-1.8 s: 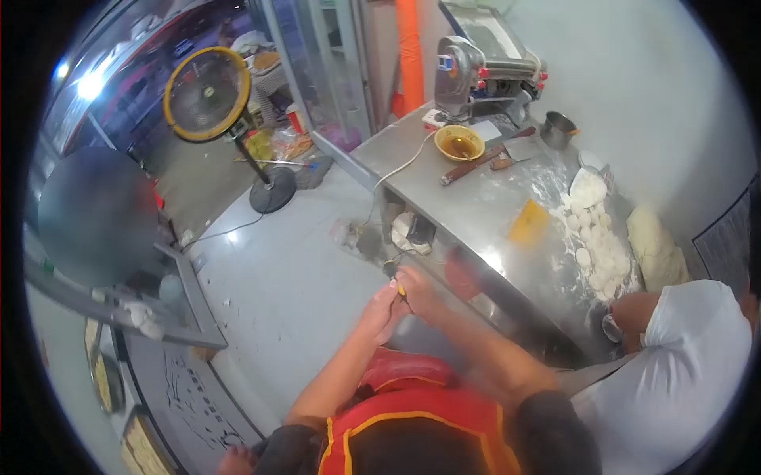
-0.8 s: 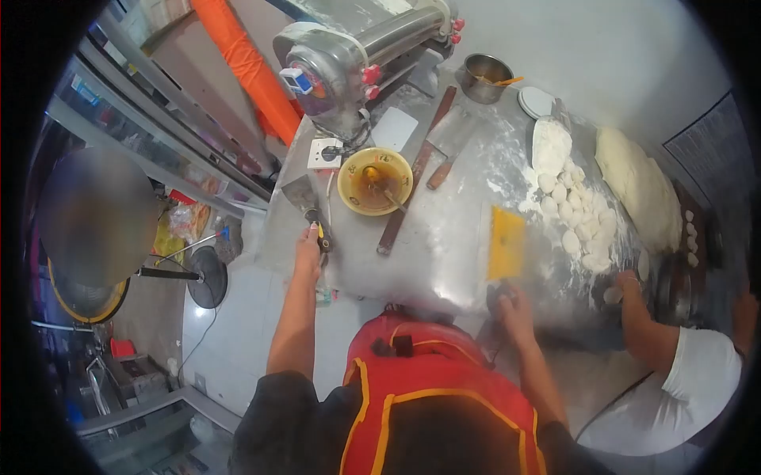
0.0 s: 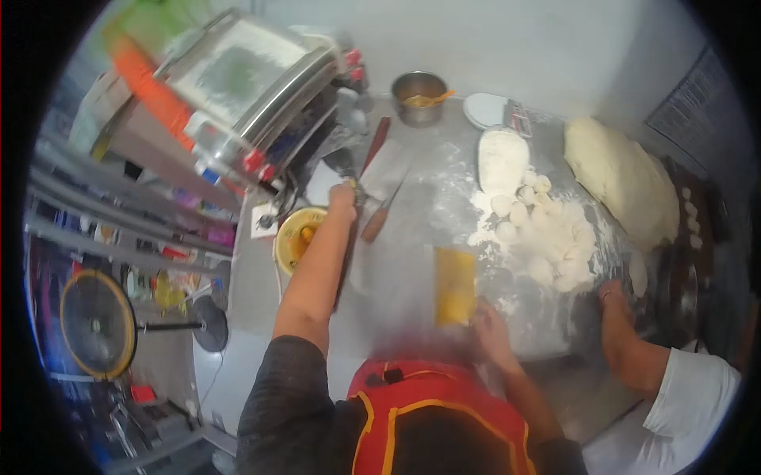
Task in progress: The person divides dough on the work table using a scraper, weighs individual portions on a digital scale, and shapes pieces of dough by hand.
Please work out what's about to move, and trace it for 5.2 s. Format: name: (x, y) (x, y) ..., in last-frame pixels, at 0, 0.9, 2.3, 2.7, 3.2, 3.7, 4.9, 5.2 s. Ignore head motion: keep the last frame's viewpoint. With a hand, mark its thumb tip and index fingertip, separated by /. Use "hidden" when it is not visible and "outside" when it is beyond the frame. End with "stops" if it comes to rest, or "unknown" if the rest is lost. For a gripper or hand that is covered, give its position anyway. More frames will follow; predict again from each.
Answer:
putty knife with black and yellow handle: (344, 169) (338, 161) (338, 161) (338, 161) (338, 161) (338, 161) (337, 141) (346, 144)
cleaver with wooden handle: (385, 184) (390, 191) (404, 180) (484, 197) (552, 148) (548, 136) stops
left hand: (347, 176)/(354, 183) (405, 233)/(392, 230) (423, 227)/(411, 223) (465, 276)/(460, 253) (422, 240)/(411, 222) (420, 239)/(410, 216) (355, 318)/(343, 303) (327, 317)/(317, 305)
right hand: (475, 318)/(479, 303) (468, 307)/(471, 294) (470, 301)/(470, 289) (461, 249)/(456, 252) (538, 182)/(543, 182) (546, 155)/(548, 151) (340, 172)/(342, 149) (328, 187)/(347, 157)

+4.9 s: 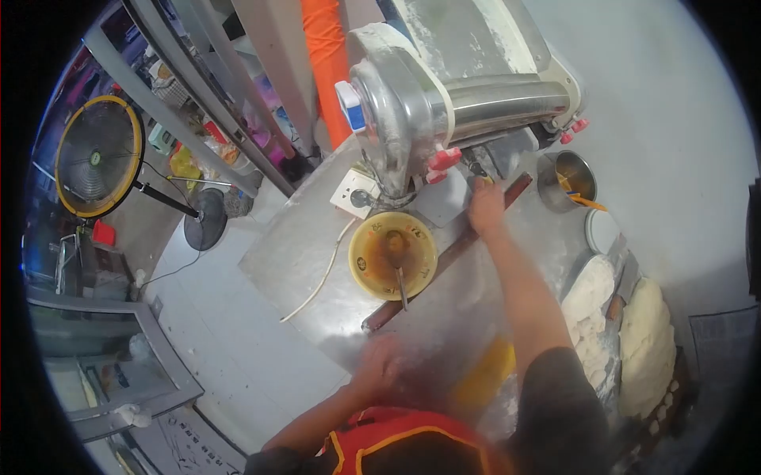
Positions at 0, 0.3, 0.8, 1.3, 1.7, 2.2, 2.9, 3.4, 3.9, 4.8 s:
white plastic scraper: (445, 199) (451, 194) (456, 196) (622, 318) (629, 282) stops
white and red digital scale: (606, 237) (606, 237) (606, 237) (606, 237) (606, 237) (609, 235) (634, 244) (665, 274) (542, 326) (658, 349)
metal scoop full of flour: (591, 289) (591, 289) (591, 289) (591, 289) (591, 289) (591, 289) (591, 289) (591, 289) (591, 289) (607, 278)
left hand: (398, 361)/(395, 340) (371, 345)/(366, 325) (405, 354)/(408, 333) (473, 345)/(479, 327) (480, 339)/(486, 319) (481, 339)/(481, 317) (478, 340)/(479, 319) (479, 338)/(479, 318) (475, 373)/(476, 364) (592, 270)/(584, 272)
right hand: (464, 200)/(482, 181) (445, 208)/(480, 191) (468, 223)/(469, 211) (623, 332)/(624, 329) (621, 293)/(628, 287) (612, 263)/(616, 249) (638, 265)/(642, 252) (666, 301)/(671, 287) (498, 336)/(501, 318) (604, 361)/(607, 356)

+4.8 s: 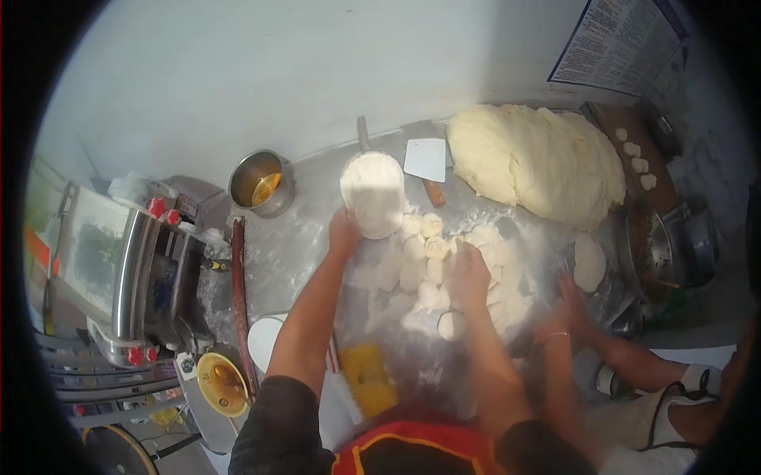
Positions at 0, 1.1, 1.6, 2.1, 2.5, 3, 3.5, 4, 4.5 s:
cleaver with wooden handle: (432, 186) (432, 186) (432, 186) (432, 186) (433, 151) (461, 159) (453, 200) (360, 219) (337, 189)
metal scoop full of flour: (373, 194) (369, 200) (370, 200) (370, 198) (368, 201) (397, 176) (415, 171) stops
pile of small dough rounds: (449, 273) (462, 272) (469, 269) (484, 251) stops
left hand: (350, 211)/(353, 217) (345, 219)/(341, 214) (445, 293)/(441, 253) (363, 236)/(351, 218) (341, 219)/(343, 207) (371, 180)/(373, 175) (392, 171)/(390, 166) (331, 240)/(318, 214) (291, 407)/(272, 396)
right hand: (463, 258)/(466, 245) (450, 254)/(471, 228) (454, 293)/(472, 267) (432, 190)/(442, 166) (430, 179)/(437, 163) (463, 202)/(469, 185) (453, 255)/(461, 236) (376, 264)/(376, 236) (335, 225)/(339, 212)

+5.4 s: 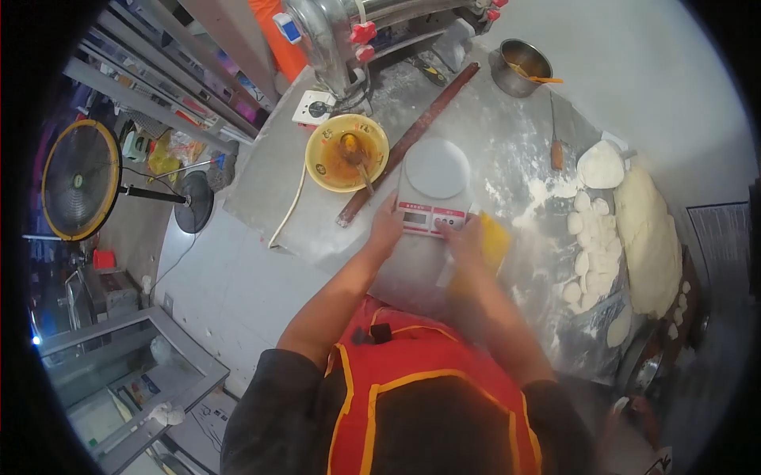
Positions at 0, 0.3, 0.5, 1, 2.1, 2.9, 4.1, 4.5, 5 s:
white and red digital scale: (434, 185) (430, 194) (429, 195) (434, 202) (427, 192) stops
yellow dough scraper: (489, 246) (489, 246) (489, 246) (479, 249) (642, 328) (654, 240) (643, 268) (651, 296) (664, 289)
elongated chunk of dough: hidden hidden hidden hidden hidden (641, 202) (633, 208) (644, 212) (721, 209)
left hand: (401, 211)/(399, 192) (393, 219)/(391, 200) (394, 221)/(389, 200) (430, 267)/(438, 241) (618, 247)/(616, 236) (637, 234)/(644, 205) (619, 217)/(611, 193) (639, 213)/(633, 211) (732, 197)/(726, 184)
right hand: (440, 224)/(460, 220) (431, 230)/(458, 227) (430, 229)/(459, 224) (457, 270)/(509, 261) (644, 338)/(645, 337) (655, 257)/(668, 246) (648, 293)/(658, 270) (656, 306)/(671, 293) (667, 306)/(682, 294)

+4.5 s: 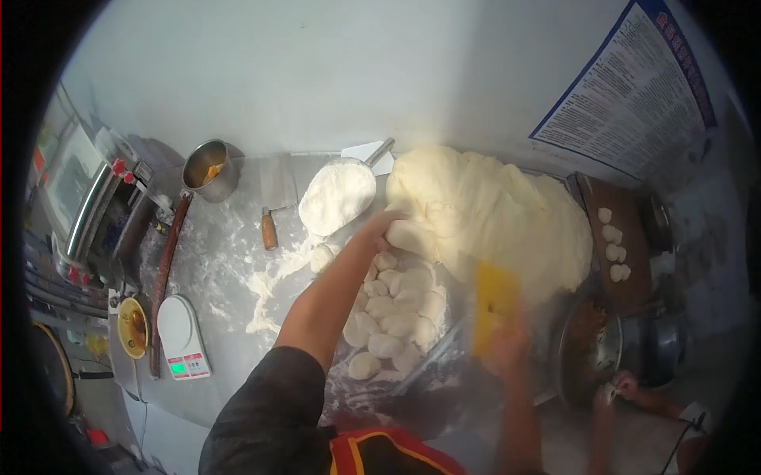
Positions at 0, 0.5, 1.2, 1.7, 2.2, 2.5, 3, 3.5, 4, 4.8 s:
cleaver with wooden handle: (275, 195) (275, 195) (275, 195) (275, 195) (275, 195) (275, 195) (278, 205) (255, 193) (184, 306) (119, 374)
yellow dough scraper: (495, 308) (502, 295) (429, 354) (346, 431) (335, 458) (349, 453) (416, 451) (411, 455) (362, 436) (250, 422)
elongated chunk of dough: (417, 208) (300, 127) (213, 407) (249, 388) (263, 397) (265, 364) (268, 372) stops
left hand: (408, 215)/(411, 214) (239, 83)/(287, 64) (173, 414)/(180, 381) (229, 417)/(213, 399) (275, 431)/(272, 419) (254, 374)/(246, 361) (274, 252)/(262, 244) (239, 223)/(236, 235) (186, 365)/(187, 369) (141, 408)/(145, 411)
right hand: (501, 324)/(524, 288) (510, 322)/(536, 284) (437, 384)/(459, 340) (351, 458)/(369, 433) outside/(355, 466) outside/(372, 457) (413, 473)/(446, 456) (410, 474)/(445, 456) (367, 460)/(391, 440) (252, 443)/(245, 415)

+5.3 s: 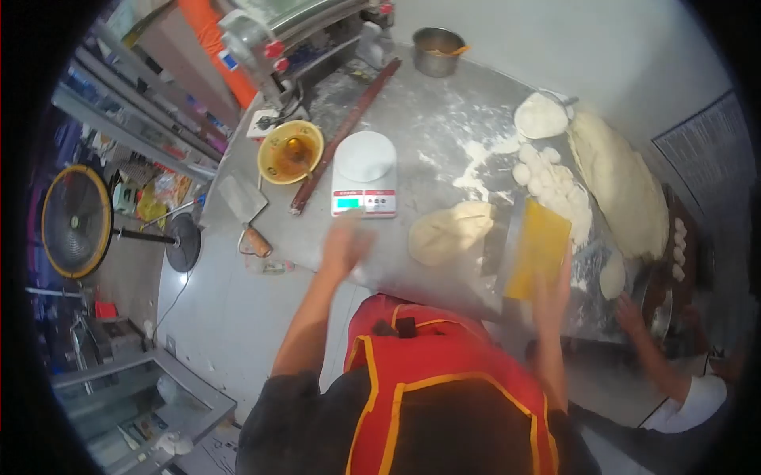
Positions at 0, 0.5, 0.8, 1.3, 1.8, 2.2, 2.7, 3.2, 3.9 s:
yellow dough scraper: (537, 251) (554, 266) (556, 265) (551, 267) (547, 267) (545, 271) (536, 271) (455, 234) (429, 211)
elongated chunk of dough: (451, 232) (466, 248) (455, 212) (452, 231) (452, 231) (452, 231) (458, 227) (465, 215) (465, 209)
small cut portion of dough: hidden hidden hidden hidden hidden hidden hidden (433, 243) (391, 197)
left hand: (371, 236)/(359, 214) (476, 278)/(486, 254) (448, 205)/(436, 198) (396, 226)/(386, 205) (395, 218)/(385, 206) (404, 230)/(389, 212) (446, 263)/(447, 236) (439, 256)/(426, 225) (395, 201)/(382, 181)
right hand: (543, 271)/(569, 242) (558, 287)/(582, 263) (562, 286)/(587, 260) (557, 284)/(582, 260) (554, 286)/(576, 258) (553, 289)/(577, 262) (541, 286)/(566, 255) (473, 259)/(474, 224) (445, 238)/(445, 200)

